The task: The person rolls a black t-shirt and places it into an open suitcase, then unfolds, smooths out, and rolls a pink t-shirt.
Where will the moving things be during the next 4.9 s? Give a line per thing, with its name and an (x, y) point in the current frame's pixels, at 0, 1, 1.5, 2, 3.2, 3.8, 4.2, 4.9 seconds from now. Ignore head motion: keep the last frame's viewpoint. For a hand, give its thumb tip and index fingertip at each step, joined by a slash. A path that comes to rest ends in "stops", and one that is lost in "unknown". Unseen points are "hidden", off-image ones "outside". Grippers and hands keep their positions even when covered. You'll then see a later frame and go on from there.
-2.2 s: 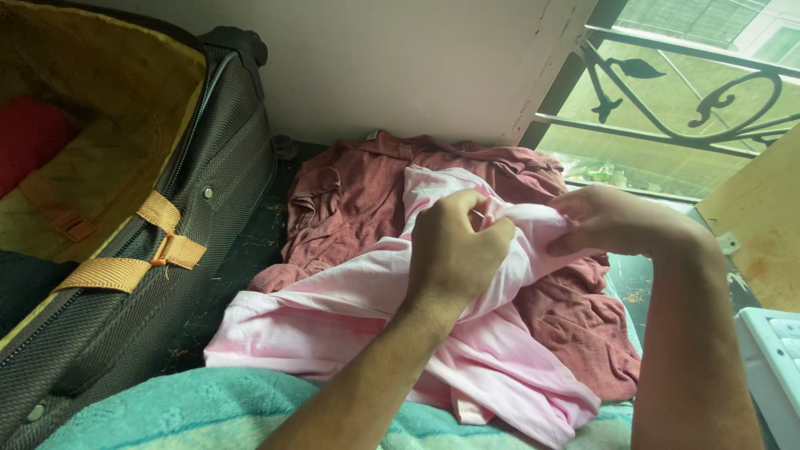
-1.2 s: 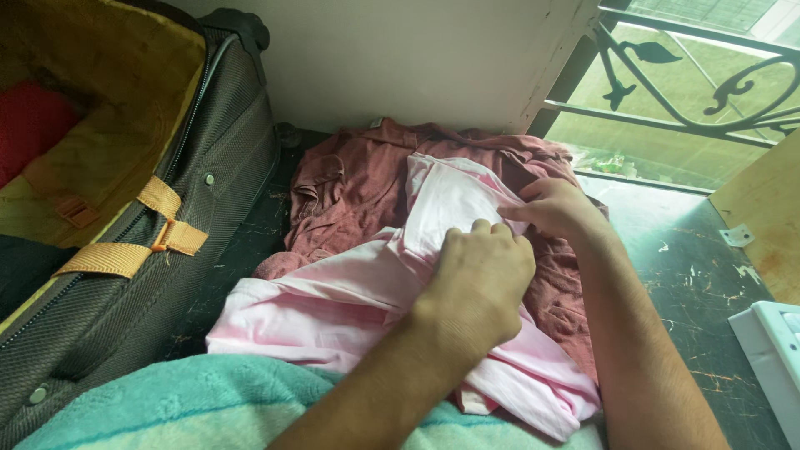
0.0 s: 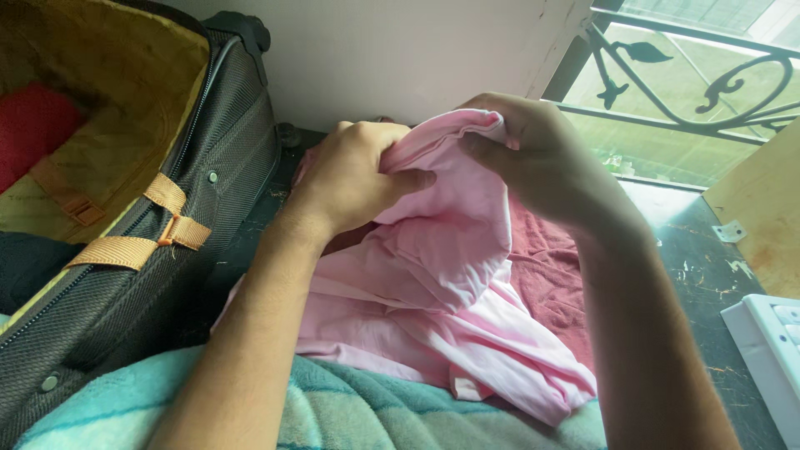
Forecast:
light pink t-shirt: (431, 278) (441, 253) (445, 243) (470, 159) (450, 241) (454, 248) (464, 279) (467, 257)
left hand: (428, 185)/(422, 157) (417, 128)/(390, 115) (389, 85)/(350, 104) outside (400, 213)/(373, 210) (447, 180)/(461, 164) (502, 261)/(494, 210) (462, 189)/(441, 183)
right hand: (459, 144)/(450, 132) (532, 68)/(513, 79) (530, 51)/(508, 48) outside (538, 193)/(538, 192) (533, 191)/(535, 188) (559, 169)/(588, 162) (541, 146)/(543, 138)

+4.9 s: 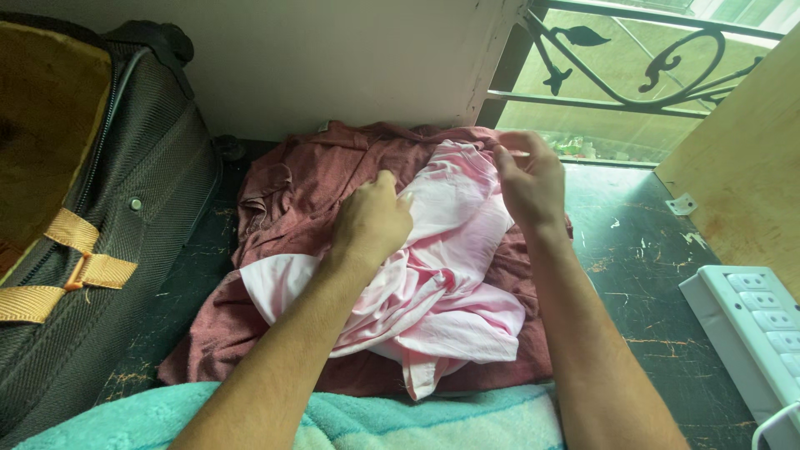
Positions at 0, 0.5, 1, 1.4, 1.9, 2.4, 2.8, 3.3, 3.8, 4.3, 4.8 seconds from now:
light pink t-shirt: (428, 269) (421, 303) (419, 288) (421, 287) (417, 279) (415, 260) (418, 246) (413, 264) (413, 270) (415, 268) (403, 229)
left hand: (414, 197)/(393, 193) (432, 245)/(456, 232) (420, 222)/(431, 208) (407, 225)/(418, 215) (468, 180)/(452, 148) (421, 145)/(423, 131) (399, 140)/(412, 111) (369, 156)/(411, 136) (403, 164)/(417, 152) (394, 183)/(389, 174) (359, 109)/(380, 51)
right hand: (492, 145)/(494, 136) (497, 128)/(462, 141) (481, 205)/(458, 185) (490, 198)/(486, 172) (463, 173)/(462, 124) (496, 181)/(485, 151) (514, 134)/(497, 115) (524, 151)/(499, 143) (503, 152)/(489, 140) (500, 168)/(487, 160) (521, 94)/(521, 69)

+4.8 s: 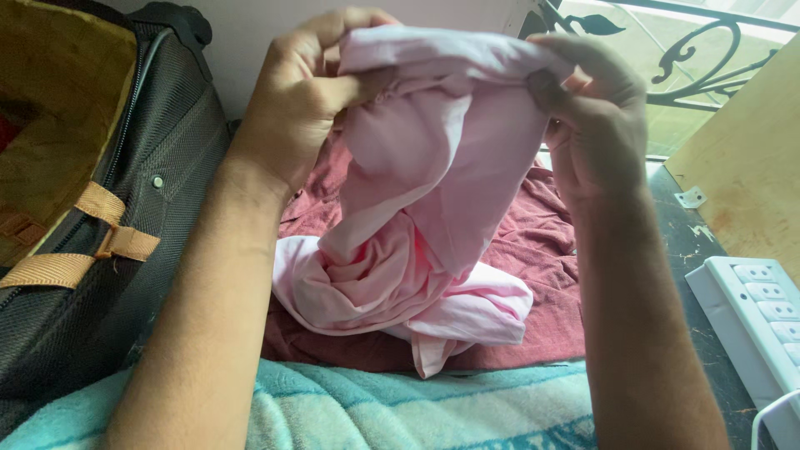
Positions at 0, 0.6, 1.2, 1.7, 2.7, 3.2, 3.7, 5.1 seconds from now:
light pink t-shirt: (419, 206) (421, 233) (417, 210) (417, 210) (417, 201) (418, 214) (413, 216) (409, 192)
left hand: (381, 88)/(403, 30) (392, 102)/(401, 106) (384, 73)/(400, 35) (375, 86)/(393, 41) (391, 92)/(372, 32) (395, 71)/(396, 86) (374, 84)/(389, 60) (364, 45)/(384, 41)
right hand: (538, 76)/(538, 50) (518, 127)/(500, 97) (560, 89)/(518, 75) (527, 105)/(511, 76) (540, 89)/(519, 72) (522, 95)/(509, 80) (521, 101)/(499, 85) (519, 98)/(501, 60)

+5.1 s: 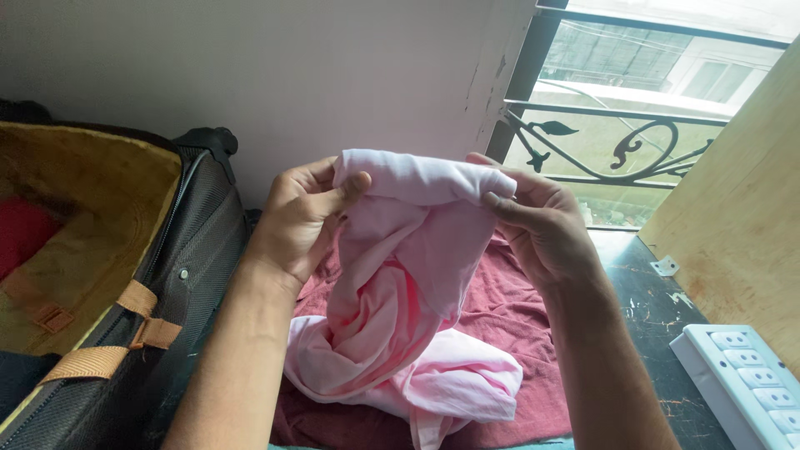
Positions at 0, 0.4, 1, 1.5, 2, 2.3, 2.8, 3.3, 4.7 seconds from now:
light pink t-shirt: (406, 275) (404, 276) (402, 293) (407, 222) (389, 164) (375, 171) (392, 275) (402, 277) (417, 270)
left hand: (368, 168)/(384, 159) (366, 191)/(369, 153) (367, 186)/(357, 175) (385, 103)/(389, 26) outside outside (360, 173)/(370, 103) (368, 212)/(370, 208) (390, 223)/(394, 206)
right hand: (493, 196)/(478, 163) (473, 196)/(476, 170) (473, 221)/(468, 172) (470, 115)/(480, 79) (483, 11)/outside (496, 15)/outside (482, 181)/(488, 140) (464, 225)/(451, 212) (473, 241)/(479, 213)

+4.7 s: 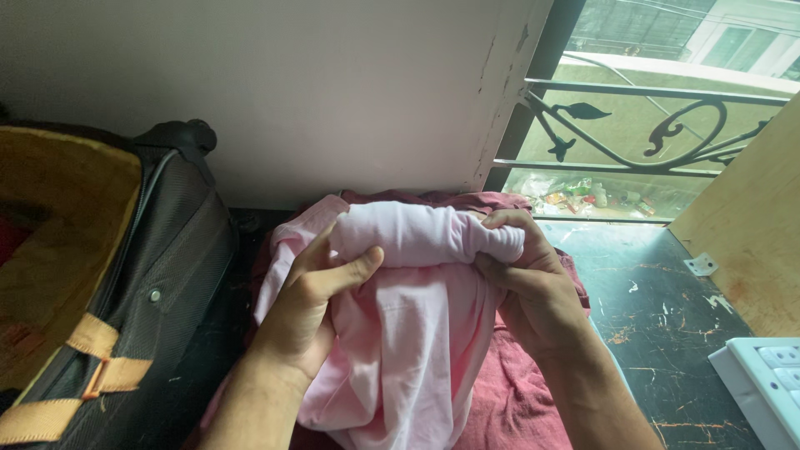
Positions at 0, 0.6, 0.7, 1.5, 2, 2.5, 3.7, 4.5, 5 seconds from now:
light pink t-shirt: (412, 300) (415, 282) (427, 275) (424, 287) (438, 271) (447, 246) (453, 276) (461, 246) (473, 231)
left hand: (376, 250)/(383, 220) (366, 232)/(403, 200) (373, 242)/(406, 176) (365, 218)/(383, 189) (409, 257)/(370, 146) (391, 238)/(411, 181) (418, 262)/(412, 185) (388, 229)/(416, 187) (446, 276)/(411, 185)
right hand: (481, 260)/(488, 225) (571, 237)/(531, 150) (656, 226)/(533, 142) (494, 256)/(490, 193) (586, 198)/(490, 169) (528, 247)/(518, 186) (625, 175)/(507, 156) (556, 212)/(512, 173) (555, 195)/(514, 169)

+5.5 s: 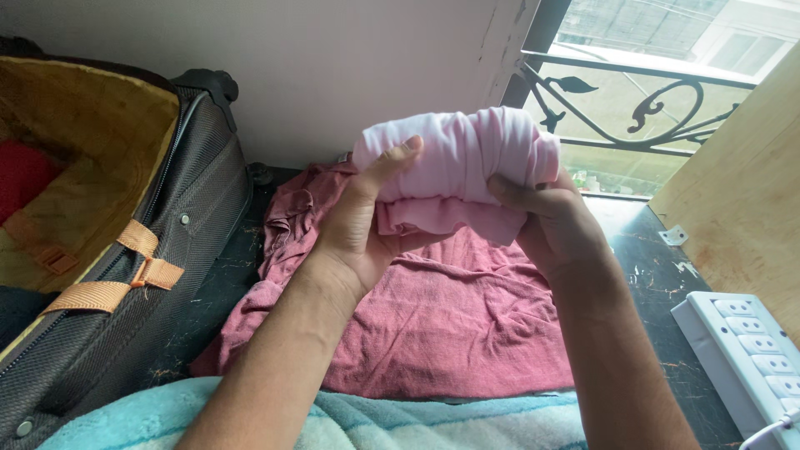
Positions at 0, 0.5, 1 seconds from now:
left hand: (416, 144)/(424, 152) (431, 179)/(431, 168) (459, 196)/(421, 166)
right hand: (497, 181)/(491, 137) (510, 174)/(493, 173) (511, 139)/(467, 138)

